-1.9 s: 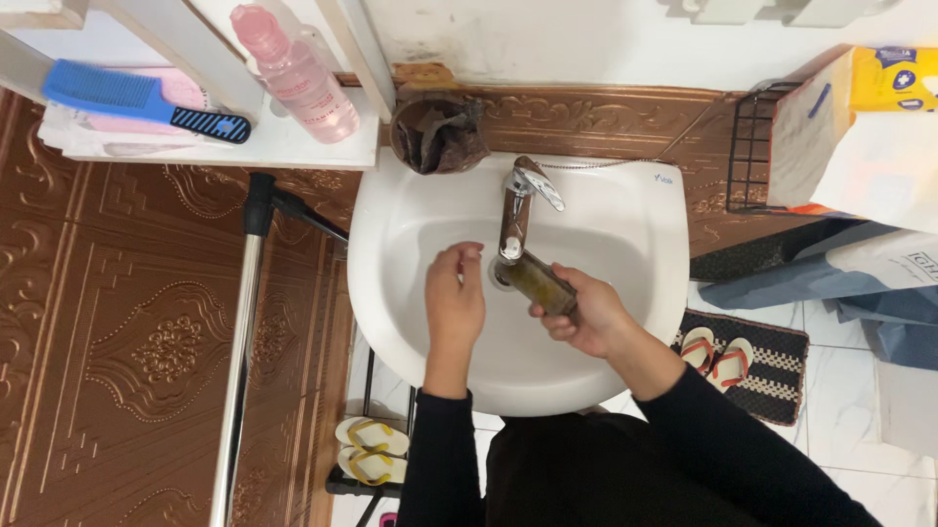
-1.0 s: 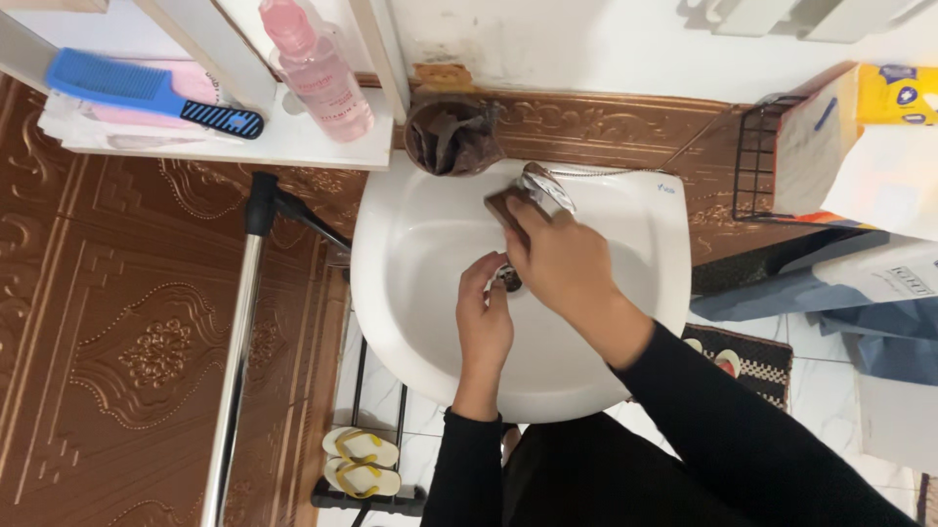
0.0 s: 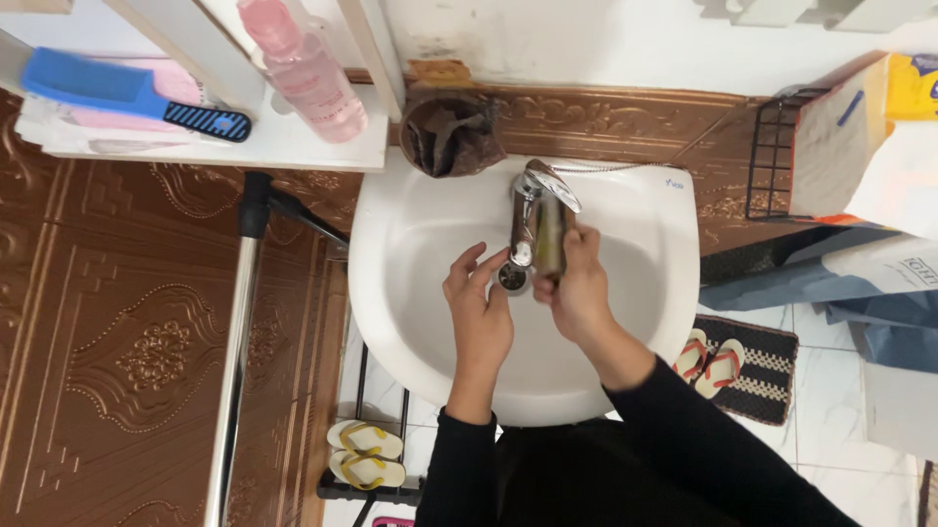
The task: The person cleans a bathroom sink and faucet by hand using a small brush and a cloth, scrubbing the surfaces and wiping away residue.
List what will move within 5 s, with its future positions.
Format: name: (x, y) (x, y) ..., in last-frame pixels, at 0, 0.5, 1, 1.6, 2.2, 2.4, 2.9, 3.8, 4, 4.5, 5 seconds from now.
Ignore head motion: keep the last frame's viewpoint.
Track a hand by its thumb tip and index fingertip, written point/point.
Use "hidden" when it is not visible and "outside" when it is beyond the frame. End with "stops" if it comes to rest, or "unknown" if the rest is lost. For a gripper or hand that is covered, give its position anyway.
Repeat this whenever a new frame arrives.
small wooden scrub brush: (551, 237) (546, 270) (549, 294) (553, 265) (553, 262) (540, 251) (574, 270) (563, 270) (587, 253) (542, 284) (568, 252)
chrome faucet lever: (554, 186) (554, 186) (554, 186) (554, 186) (554, 186) (554, 186) (554, 186) (554, 186) (554, 186) (535, 183) (530, 189)
left hand: (499, 293)/(511, 257) (497, 294)/(508, 255) (496, 292)/(508, 255) (491, 293)/(515, 257) (480, 293)/(518, 259) (486, 291)/(517, 257) (485, 304)/(503, 253) (472, 305)/(471, 257) (541, 241)/(529, 196) (567, 206)/(552, 217) (509, 291)/(505, 264)
right hand: (575, 235)/(561, 235) (564, 253)/(558, 244) (574, 282)/(553, 277) (568, 241)/(537, 259) (568, 245)/(540, 260) (552, 240)/(526, 255) (583, 247)/(561, 252) (566, 287)/(559, 257) (599, 264)/(600, 243) (554, 257)/(526, 280) (596, 267)/(566, 247)

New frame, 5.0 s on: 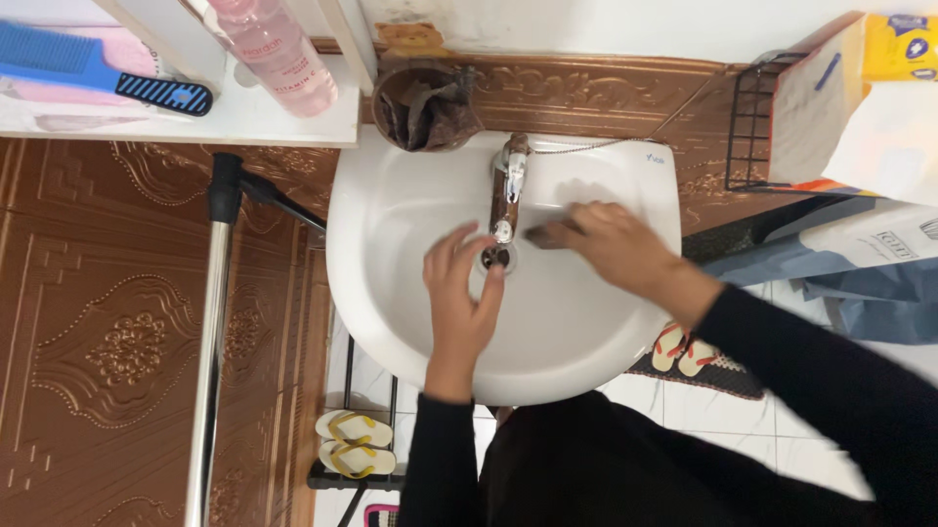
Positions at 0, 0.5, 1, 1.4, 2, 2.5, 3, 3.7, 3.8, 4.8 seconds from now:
small wooden scrub brush: (554, 231) (547, 245) (504, 301) (516, 322) (500, 330) (481, 309) (455, 305) (411, 258) (422, 274) (389, 284)
left hand: (495, 268)/(491, 242) (496, 308)/(484, 285) (484, 314)/(477, 298) (488, 316)/(479, 300) (477, 319)/(471, 302) (471, 326)/(471, 312) (393, 343)/(379, 318) (398, 347)/(377, 321) (399, 349)/(377, 322) (406, 332)/(384, 311)
right hand: (582, 245)/(552, 225) (576, 260)/(550, 234) (520, 329)/(527, 303) (533, 341)/(531, 320) (529, 354)/(531, 331) (497, 328)/(498, 301) (471, 330)/(487, 318) (412, 303)/(426, 289) (415, 310)/(436, 297) (393, 300)/(418, 298)

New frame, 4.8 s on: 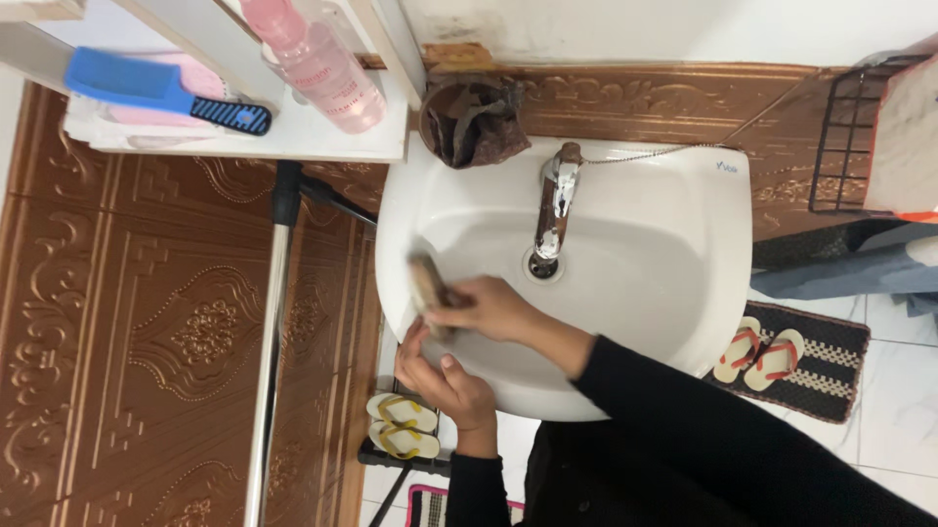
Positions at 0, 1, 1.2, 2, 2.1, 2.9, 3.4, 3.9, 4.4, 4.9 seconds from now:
small wooden scrub brush: (431, 293) (450, 248) (467, 241) (499, 229) (485, 235) (547, 237) (615, 246) (625, 245) (612, 265) (591, 341)
left hand: (443, 350)/(424, 324) (450, 351)/(429, 327) (449, 351)/(429, 327) (506, 300)/(488, 275) (501, 266)/(473, 245) (552, 247)/(544, 237) (573, 239)/(568, 242) (586, 232)/(581, 241) (596, 240)/(609, 268) (491, 348)/(476, 337)
right hand: (434, 310)/(459, 306) (463, 276)/(476, 246) (479, 266)/(484, 236) (503, 249)/(514, 236) (509, 252)/(515, 237) (649, 325)/(650, 301) (643, 324)/(642, 315) (657, 321)/(655, 308) (640, 274)/(614, 265) (610, 358)/(585, 334)

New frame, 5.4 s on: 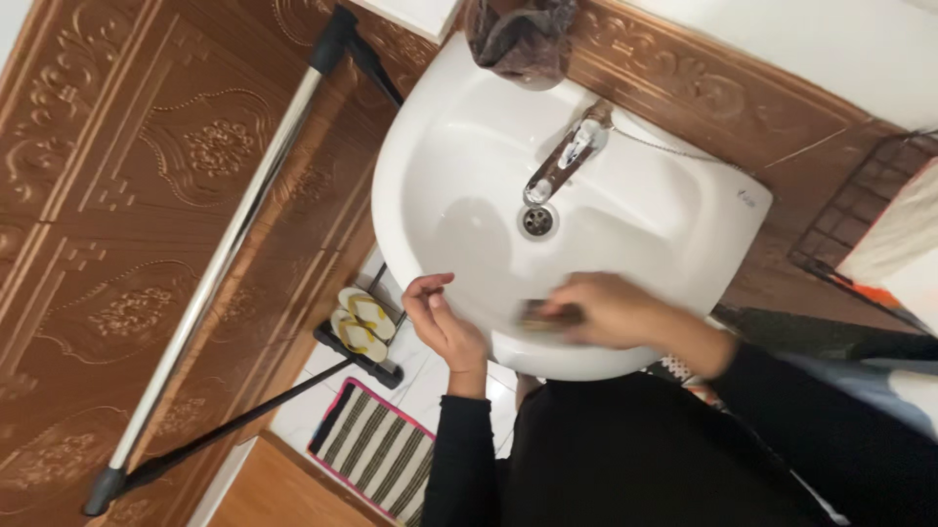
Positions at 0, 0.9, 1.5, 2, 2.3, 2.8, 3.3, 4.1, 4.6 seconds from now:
small wooden scrub brush: (550, 316) (490, 280) (472, 227) (468, 245) (437, 252) (371, 180) (449, 249) (594, 377) (758, 276)
left hand: (430, 293)/(432, 279) (414, 296)/(413, 277) (411, 298)/(414, 283) (413, 300)/(416, 281) (412, 301)/(414, 281) (416, 299)/(413, 282) (351, 344)/(360, 326) (439, 338)/(447, 327) (560, 338)/(560, 321)
right hand: (562, 321)/(546, 302) (511, 306)/(503, 279) (471, 265)/(470, 236) (468, 266)/(468, 239) (442, 280)/(427, 249) (381, 189)/(370, 153) (402, 314)/(399, 296) (626, 404)/(597, 380) (737, 304)/(762, 282)

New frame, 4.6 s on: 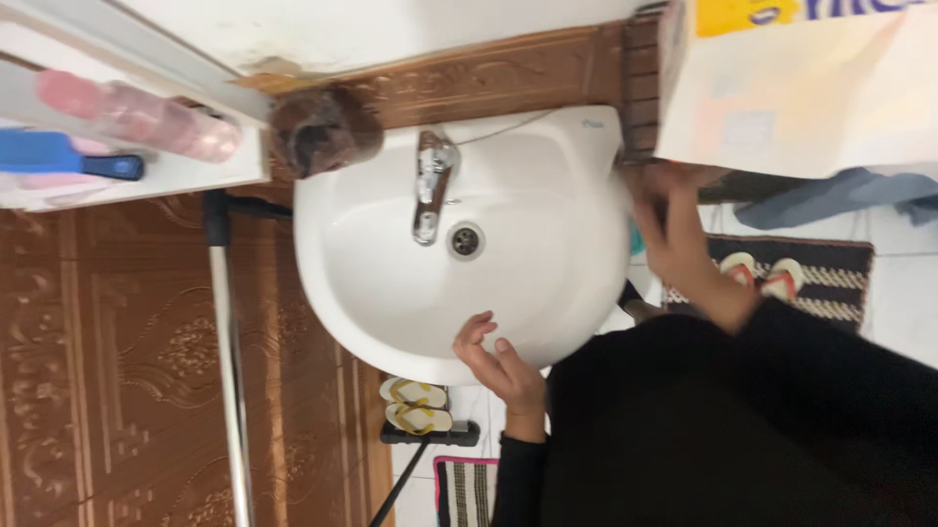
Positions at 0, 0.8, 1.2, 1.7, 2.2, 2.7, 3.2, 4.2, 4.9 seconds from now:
small wooden scrub brush: (639, 187) (647, 232) (589, 340) (515, 378) (462, 357) (374, 343) (378, 348) (329, 304) (304, 271)
left hand: (500, 339)/(495, 325) (489, 343)/(485, 331) (429, 379)/(426, 368) (480, 375)/(501, 357) (415, 348)/(437, 329) (348, 348)/(372, 322) (340, 332)/(366, 315) (297, 295)/(319, 297) (274, 256)/(297, 262)
right hand: (635, 221)/(648, 189) (635, 209)/(627, 224) (587, 305)/(582, 318) (532, 363)/(501, 381) (527, 389)/(520, 408) (500, 320)/(491, 336) (413, 346)/(398, 325) (400, 335)/(387, 319) (395, 322)/(387, 313)

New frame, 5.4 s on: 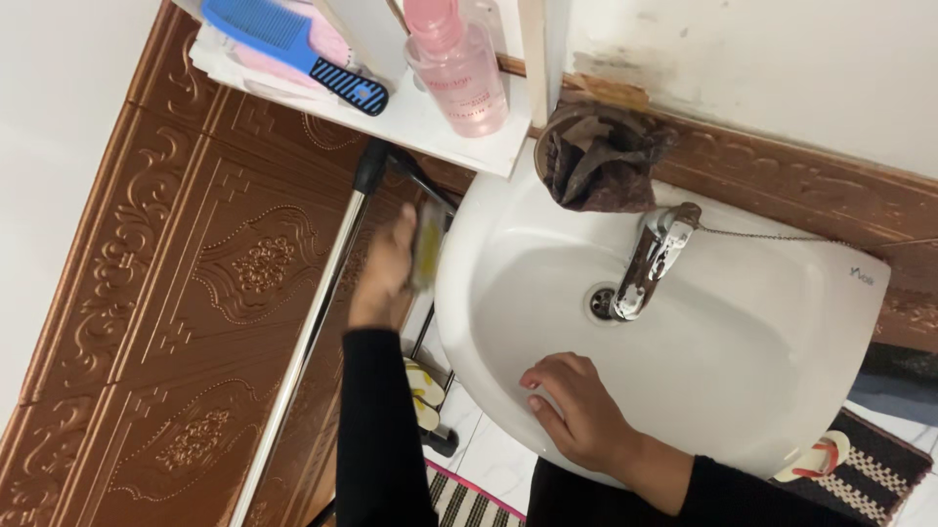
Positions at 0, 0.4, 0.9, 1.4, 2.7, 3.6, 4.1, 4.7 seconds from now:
small wooden scrub brush: (427, 246) (461, 177) (511, 196) (465, 259) (493, 411) (543, 467) (607, 465) (710, 476)
left hand: (403, 210)/(420, 230) (493, 174)/(474, 175) (543, 211)/(527, 193) (487, 276)/(471, 242) (521, 413)/(435, 351) (454, 390)/(454, 363) (478, 376)/(456, 360) (566, 408)/(532, 379)
right hand: (534, 402)/(526, 387) (538, 392)/(529, 379) (537, 389)/(529, 378) (541, 385)/(537, 376) (515, 443)/(477, 383) (572, 471)/(528, 469) (635, 482)/(595, 468) (721, 506)/(701, 475)

